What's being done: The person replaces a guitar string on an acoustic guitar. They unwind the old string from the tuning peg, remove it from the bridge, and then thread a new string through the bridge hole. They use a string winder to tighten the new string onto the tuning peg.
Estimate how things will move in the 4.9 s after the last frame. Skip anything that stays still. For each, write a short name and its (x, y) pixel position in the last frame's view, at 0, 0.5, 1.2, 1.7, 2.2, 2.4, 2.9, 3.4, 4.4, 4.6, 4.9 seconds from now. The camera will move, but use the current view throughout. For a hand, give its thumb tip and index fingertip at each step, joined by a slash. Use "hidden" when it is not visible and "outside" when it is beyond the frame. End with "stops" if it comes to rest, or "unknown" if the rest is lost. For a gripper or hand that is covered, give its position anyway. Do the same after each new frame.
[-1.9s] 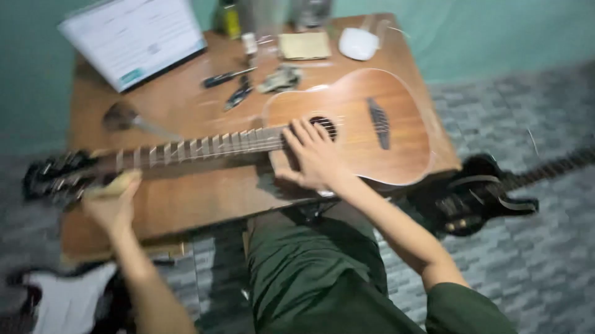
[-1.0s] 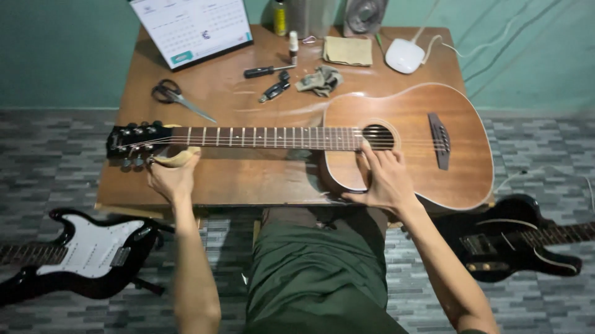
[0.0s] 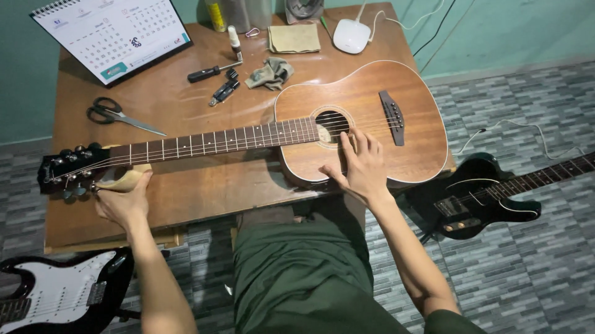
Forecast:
roll of masking tape: (124, 174) (142, 179) (132, 173) (152, 165) (158, 162) stops
left hand: (149, 172)/(105, 182) (117, 196)/(99, 193) (151, 175)/(98, 182) (172, 170)/(122, 169) (113, 195)/(97, 195) (102, 189)/(104, 188) (108, 190)/(99, 185) (98, 191)/(102, 191) (87, 190)/(112, 191) (109, 187)/(111, 185) (96, 184)/(112, 184)
right hand: (321, 167)/(343, 135) (327, 146)/(328, 124) (257, 151)/(244, 124) (258, 150)/(246, 123) (299, 144)/(303, 116) (324, 137)/(326, 125) (328, 138)/(333, 135) (331, 145)/(333, 136) (330, 145)/(328, 137) (331, 145)/(332, 141) (330, 146)/(327, 131)

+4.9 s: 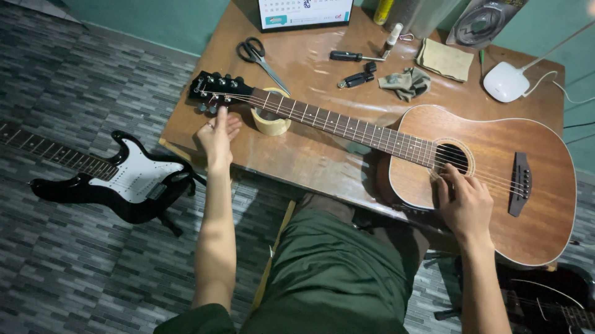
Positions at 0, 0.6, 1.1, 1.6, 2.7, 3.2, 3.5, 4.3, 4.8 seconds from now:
left hand: (223, 109)/(231, 115) (230, 116)/(220, 112) (218, 111)/(226, 121) (226, 108)/(222, 114) (226, 110)/(228, 114) (233, 112)/(231, 115) (241, 116)/(239, 121) (237, 128)/(224, 112) (234, 121)/(233, 116)
right hand: (439, 181)/(447, 165) (405, 198)/(436, 172) (403, 199)/(439, 170) (406, 199)/(437, 170) stops

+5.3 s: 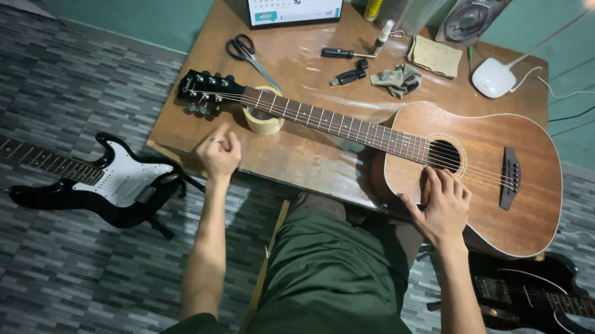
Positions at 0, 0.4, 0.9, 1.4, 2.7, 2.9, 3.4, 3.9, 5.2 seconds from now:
left hand: (232, 132)/(232, 130) (230, 130)/(221, 118) (220, 126)/(204, 115) (225, 126)/(203, 114) (235, 132)/(230, 118) (238, 127)/(238, 125) (201, 114)/(210, 120) (213, 111)/(216, 112) (214, 108)/(209, 110)

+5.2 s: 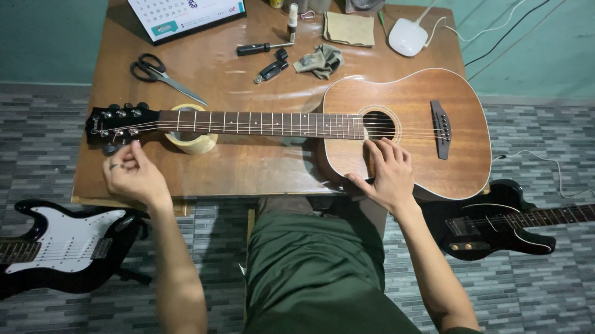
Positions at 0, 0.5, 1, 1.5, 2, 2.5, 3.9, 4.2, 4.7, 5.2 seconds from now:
left hand: (134, 142)/(128, 146) (133, 149)/(140, 152) (142, 147)/(135, 144) (126, 148)/(147, 153) (138, 145)/(134, 148) (126, 147)/(145, 151) (140, 150)/(138, 147) stops
right hand: (347, 176)/(366, 141) (350, 177)/(365, 141) (349, 176)/(365, 141) (349, 175)/(365, 140) (368, 147)/(375, 130) (362, 139)/(361, 137) (141, 124)/(143, 120) (145, 126)/(145, 122) (135, 135)/(132, 133) (148, 137)/(146, 135)

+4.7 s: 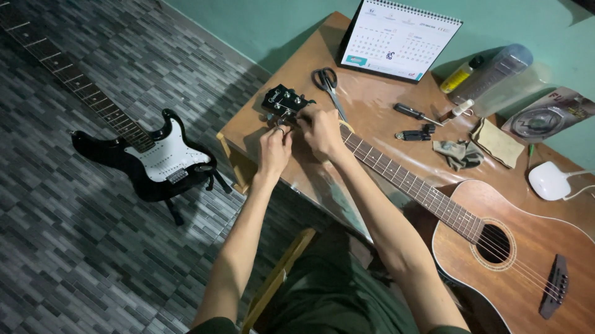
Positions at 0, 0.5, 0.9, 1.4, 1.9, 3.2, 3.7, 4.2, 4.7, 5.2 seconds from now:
left hand: (290, 134)/(292, 131) (291, 134)/(291, 132) (292, 131)/(289, 132) (290, 131)/(289, 131) (293, 131)/(290, 132) (293, 130)/(290, 130) (291, 131)/(289, 131) (294, 123)/(288, 119) (300, 120)/(299, 117) (298, 122)/(298, 118)
right hand: (300, 121)/(297, 118) (307, 128)/(306, 125) (313, 123)/(311, 118) (300, 117)/(304, 110) (300, 114)/(303, 112) (304, 112)/(301, 107) (307, 121)/(306, 119) (305, 116)/(303, 109) (307, 114)/(305, 111) (304, 118)/(305, 113)

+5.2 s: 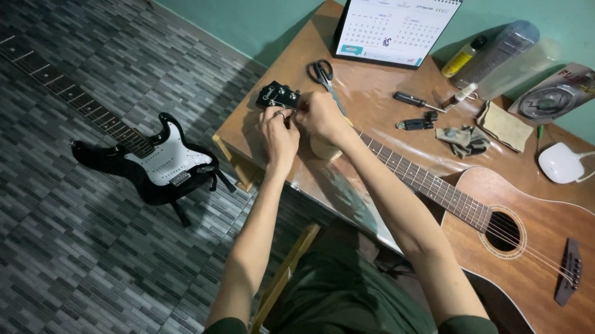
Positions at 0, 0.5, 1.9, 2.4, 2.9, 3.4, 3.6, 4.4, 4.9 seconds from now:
old guitar string: (411, 180) (412, 178) outside (484, 309) (478, 302) outside outside outside outside
left hand: (292, 119)/(292, 115) (299, 118)/(299, 112) (494, 304)/(500, 301) (483, 310)/(483, 304) (472, 304)/(474, 300) (466, 304)/(462, 304) (446, 297)/(447, 294) (431, 278)/(428, 277) (468, 298)/(465, 291)
right hand: (298, 115)/(299, 109) (303, 110)/(300, 108) (485, 300)/(475, 296) (479, 310)/(472, 313) (473, 293)/(471, 287) (455, 298)/(453, 294) (451, 294)/(446, 292) (448, 286)/(445, 287) (479, 292)/(468, 289)

